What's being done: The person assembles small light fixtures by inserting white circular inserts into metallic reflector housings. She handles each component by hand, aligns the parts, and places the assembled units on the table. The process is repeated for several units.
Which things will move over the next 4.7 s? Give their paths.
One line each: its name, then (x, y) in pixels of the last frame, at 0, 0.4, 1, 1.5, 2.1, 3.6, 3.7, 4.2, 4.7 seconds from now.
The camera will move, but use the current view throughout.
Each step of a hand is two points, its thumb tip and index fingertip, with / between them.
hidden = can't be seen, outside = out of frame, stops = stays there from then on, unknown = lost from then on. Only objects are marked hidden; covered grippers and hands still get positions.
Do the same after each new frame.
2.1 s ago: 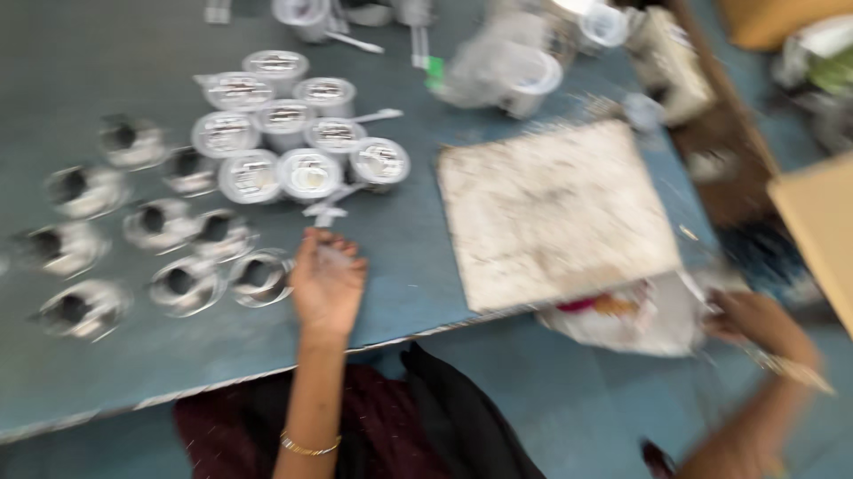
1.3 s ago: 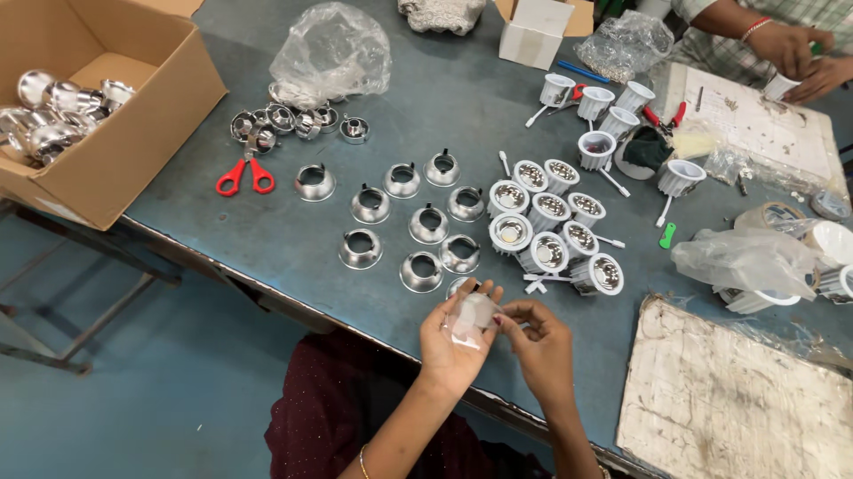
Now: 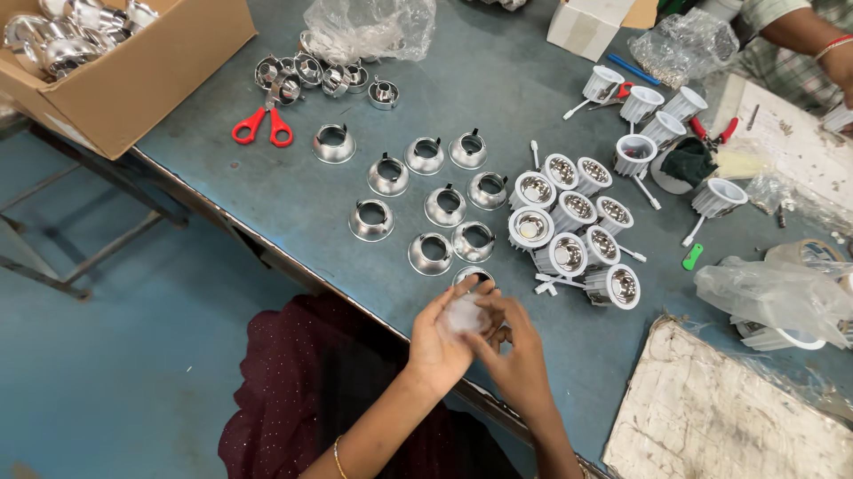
stack of translucent white discs: (461, 315) (436, 322) (440, 329) stops
translucent white disc: hidden (524, 308) (484, 283) (481, 284) (481, 286) (484, 288) stops
left hand: (449, 289)/(472, 279) (432, 303)/(448, 284) (438, 313)/(455, 294) stops
right hand: (466, 337)/(478, 305) (539, 314)/(532, 297) (499, 273)/(490, 265) (490, 275)/(482, 267) (489, 277)/(481, 269) (494, 274)/(488, 272) (494, 276)/(488, 271) (499, 278)/(496, 277) (499, 280)/(493, 276)

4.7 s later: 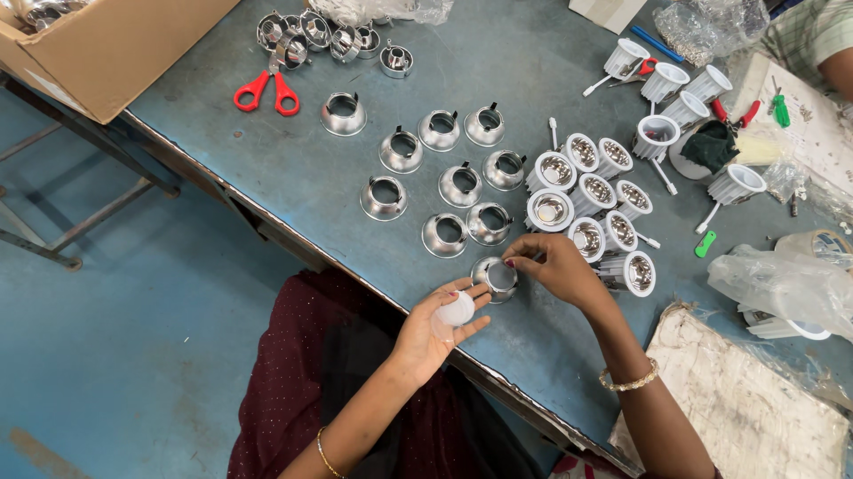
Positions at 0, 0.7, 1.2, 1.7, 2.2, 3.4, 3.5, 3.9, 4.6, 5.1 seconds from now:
stack of translucent white discs: (455, 308) (455, 309) (432, 296) (422, 294) (430, 285) (402, 286) stops
chrome reflector cone: (494, 278) (493, 278) (494, 276) (524, 267) stops
chrome reflector cone: (445, 234) (445, 234) (445, 234) (445, 234) (445, 234) (438, 276) (439, 277) (438, 276) (443, 286) (444, 287)
translucent white disc: (501, 275) (500, 276) (502, 273) (526, 264) stops
right hand: (512, 264)/(506, 259) (515, 293)/(506, 274) (487, 289)/(514, 267) (415, 318)/(425, 272) (444, 284)/(452, 256) (466, 272)/(461, 251) (461, 262)/(455, 242) (453, 261)/(448, 252) (445, 268)/(444, 261) (459, 268)/(449, 262)

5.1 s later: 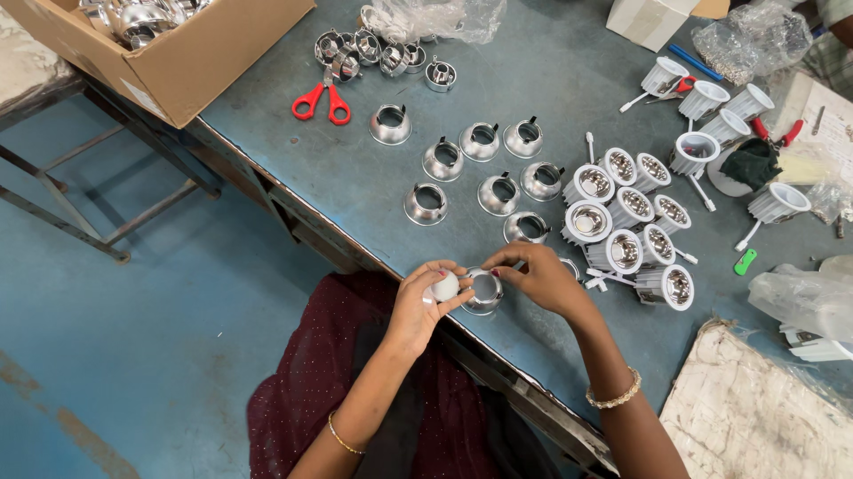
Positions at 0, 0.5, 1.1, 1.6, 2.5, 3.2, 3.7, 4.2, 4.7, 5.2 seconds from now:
stack of translucent white discs: (444, 286) (445, 286) (441, 296) (442, 297) (459, 298) (488, 301) (481, 307) (406, 214) (466, 308) (462, 310)
chrome reflector cone: (481, 291) (482, 292) (482, 295) (483, 297) (572, 325) (609, 330) stops
chrome reflector cone: (425, 204) (425, 204) (425, 204) (425, 204) (425, 204) (425, 204) (425, 204) (428, 202) (498, 308) (495, 307)
translucent white disc: (485, 286) (486, 287) (486, 290) (485, 293) (580, 323) (617, 328) stops
translucent white disc: hidden hidden hidden hidden hidden (514, 293) (496, 299) (529, 295) (512, 290) (499, 306)
left hand: (440, 271)/(453, 269) (440, 272)/(454, 268) (436, 280)/(450, 276) (439, 282)/(452, 279) (442, 280)/(469, 269) (478, 283)/(493, 272) (474, 276)/(492, 273) (422, 211)/(428, 198) (486, 315)/(490, 291) (482, 321)/(490, 284)
right hand: (495, 274)/(486, 268) (498, 275)/(491, 276) (494, 278)/(489, 278) (491, 287)/(488, 279) (557, 340)/(570, 305) (514, 300)/(518, 291) (504, 309)/(504, 290) (544, 295)/(540, 279) (531, 293)/(526, 283) (518, 308)/(516, 308)

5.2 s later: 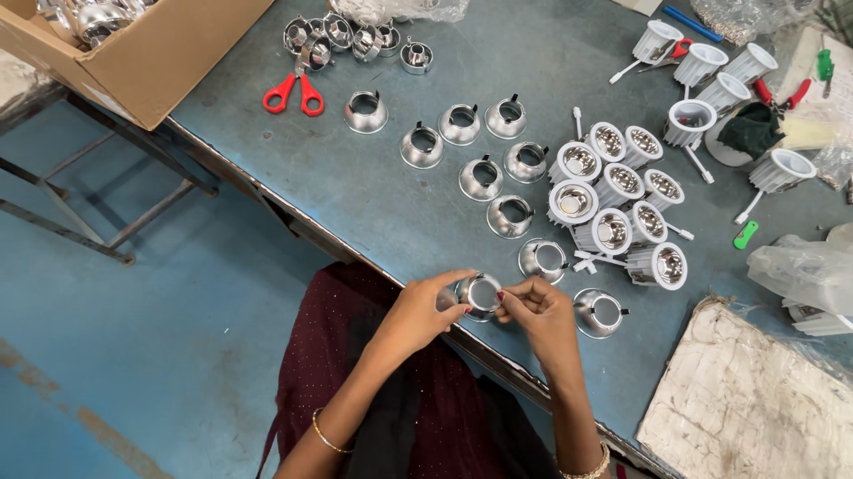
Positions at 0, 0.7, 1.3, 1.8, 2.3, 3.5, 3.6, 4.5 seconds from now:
stack of translucent white discs: (446, 299) (446, 301) (447, 298) (447, 295) (432, 271) (454, 288) (453, 283) (444, 297)
chrome reflector cone: (478, 295) (479, 296) (480, 296) (479, 298) (472, 269) (406, 185) stops
chrome reflector cone: (509, 216) (509, 216) (509, 216) (509, 216) (509, 216) (509, 216) (509, 216) (487, 290)
translucent white disc: (484, 294) (485, 294) (485, 292) (482, 296) (473, 269) (406, 178) stops
translucent white disc: hidden hidden hidden hidden hidden hidden (459, 299) (509, 283)
left hand: (467, 309)/(474, 272) (468, 309)/(474, 272) (469, 309)/(475, 272) (473, 304)/(478, 275) (456, 265)/(454, 249) (433, 263)/(456, 257) (430, 263)/(454, 258) (473, 289)/(475, 269)
right hand: (505, 294)/(503, 295) (504, 291)/(503, 292) (501, 292)/(501, 292) (498, 297)/(499, 294) (489, 277)/(491, 263) (451, 314)/(466, 284) (456, 307)/(469, 286) (525, 286)/(525, 269)

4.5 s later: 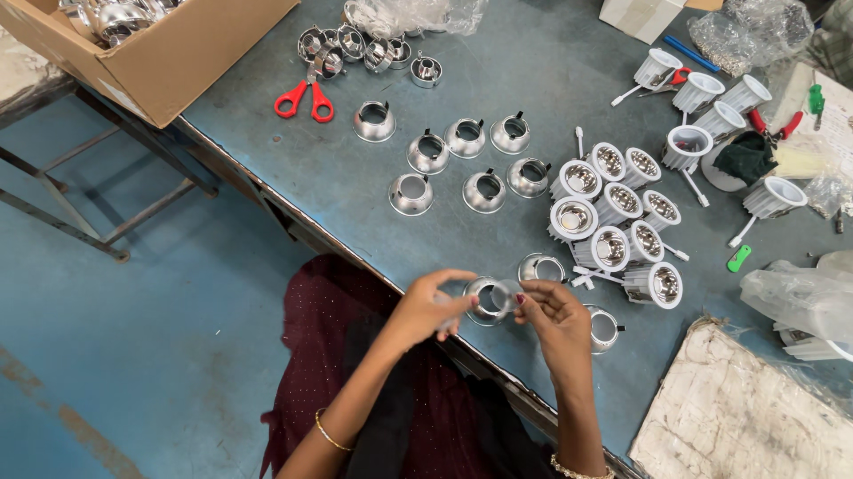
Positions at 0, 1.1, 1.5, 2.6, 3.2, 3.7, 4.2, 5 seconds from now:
stack of translucent white discs: (444, 306) hidden hidden (453, 314) (451, 312) (452, 313) (454, 316) (458, 320)
chrome reflector cone: (486, 301) (478, 297) (481, 307) (480, 310) (480, 308) (481, 308) (531, 323) (557, 307)
chrome reflector cone: (484, 192) (484, 192) (484, 192) (484, 192) (484, 192) (484, 192) (484, 192) (492, 304)
translucent white disc: (508, 295) (502, 285) (498, 299) (491, 309) (490, 308) (490, 307) (536, 320) (560, 310)
left hand: (473, 299)/(475, 280) (471, 336)/(468, 292) (476, 333)/(470, 271) (478, 334)/(487, 285) (478, 334)/(485, 286) (479, 335)/(482, 285) (507, 296)/(519, 263) (476, 296)/(486, 295)
right hand: (524, 299)/(524, 282) (515, 288)/(516, 278) (514, 299)/(515, 294) (506, 311)/(504, 299) (519, 325)/(510, 303) (508, 338)/(500, 315) (551, 330)/(551, 311) (533, 328)/(531, 313)

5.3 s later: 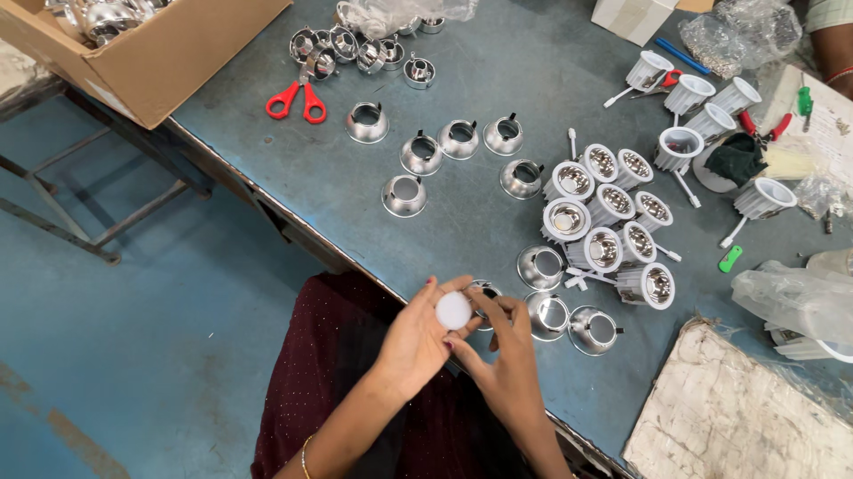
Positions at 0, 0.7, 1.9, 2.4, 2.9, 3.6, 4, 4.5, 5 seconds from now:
stack of translucent white discs: (453, 310) (435, 329) (452, 312) (453, 311) (452, 310) (449, 323) (451, 313) (447, 300) (458, 297)
chrome reflector cone: (485, 303) (485, 303) (480, 305) (483, 304) (482, 305) (480, 306) (478, 306) (498, 277) (501, 271)
translucent white disc: hidden (512, 303) (487, 302) (489, 302) (488, 303) (485, 303) (483, 304) (504, 273) (503, 271)
left hand: (429, 278)/(469, 279) (454, 303)/(457, 295) (479, 325)/(480, 279) (480, 324)/(481, 278) (480, 324)/(481, 279) (479, 307)/(478, 277) (475, 304)/(479, 281) (451, 277)/(467, 271) (449, 273)/(475, 267)
right hand: (452, 342)/(472, 296) (524, 301)/(527, 292) (500, 296)/(502, 292) (508, 298)/(503, 292) (505, 298)/(502, 293) (511, 316)/(502, 294) (498, 330)/(492, 308) (493, 302)/(510, 283) (471, 306)/(477, 289)

